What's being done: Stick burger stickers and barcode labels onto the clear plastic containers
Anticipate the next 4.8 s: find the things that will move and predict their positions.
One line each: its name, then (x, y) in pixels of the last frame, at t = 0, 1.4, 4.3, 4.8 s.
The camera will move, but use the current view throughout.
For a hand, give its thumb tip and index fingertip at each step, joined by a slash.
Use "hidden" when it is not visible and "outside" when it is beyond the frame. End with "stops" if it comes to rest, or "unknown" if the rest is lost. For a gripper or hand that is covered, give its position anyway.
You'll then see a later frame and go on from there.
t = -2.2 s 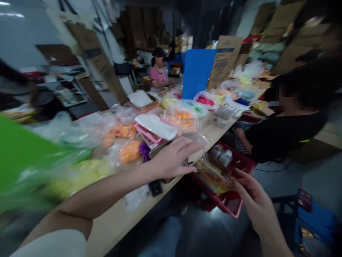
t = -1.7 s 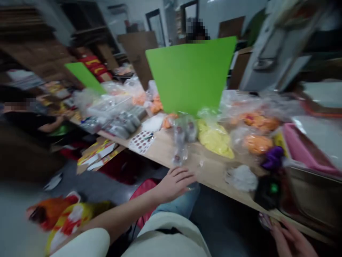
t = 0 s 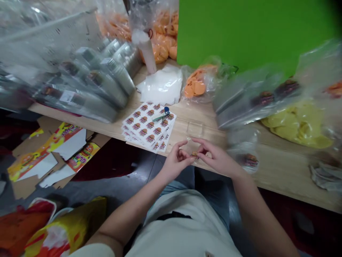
clear plastic container: (194, 138) (193, 138) (243, 153) (243, 153)
burger sticker: (195, 154) (193, 147) (249, 162) (249, 162)
right hand: (198, 155)/(192, 141) (196, 144)/(195, 134) (275, 176)/(272, 166) (269, 175)/(267, 164)

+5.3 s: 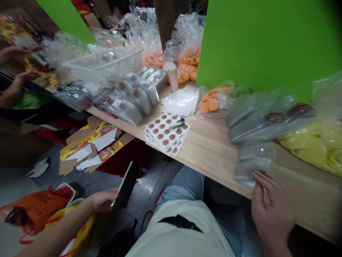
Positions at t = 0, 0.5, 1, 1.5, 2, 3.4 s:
smartphone: (126, 186) (154, 156) (155, 155) (160, 156) (163, 157) (161, 153)
left hand: (141, 183)/(159, 167) (141, 160)/(160, 161) (152, 165)/(154, 152) (146, 154)/(159, 152) (151, 154)/(162, 152) (155, 166)/(160, 151)
right hand: (257, 186)/(252, 174) (172, 170)/(169, 161) (169, 157)/(165, 156) (171, 157)/(171, 151) (158, 161)/(158, 147) (174, 164)/(173, 151)

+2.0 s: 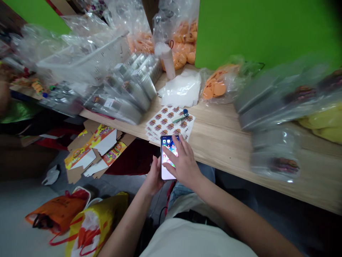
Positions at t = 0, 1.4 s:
left hand: (157, 156)/(168, 151) (163, 169)/(166, 151)
right hand: (166, 164)/(164, 148) (184, 163)/(182, 150)

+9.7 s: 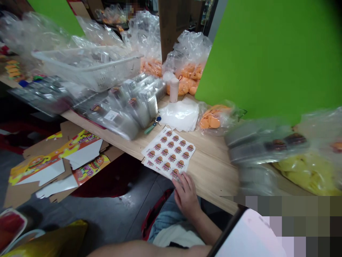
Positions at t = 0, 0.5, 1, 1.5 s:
right hand: (178, 190)/(173, 179) (182, 191)/(176, 181) (209, 175)/(199, 165) (201, 179)/(196, 166)

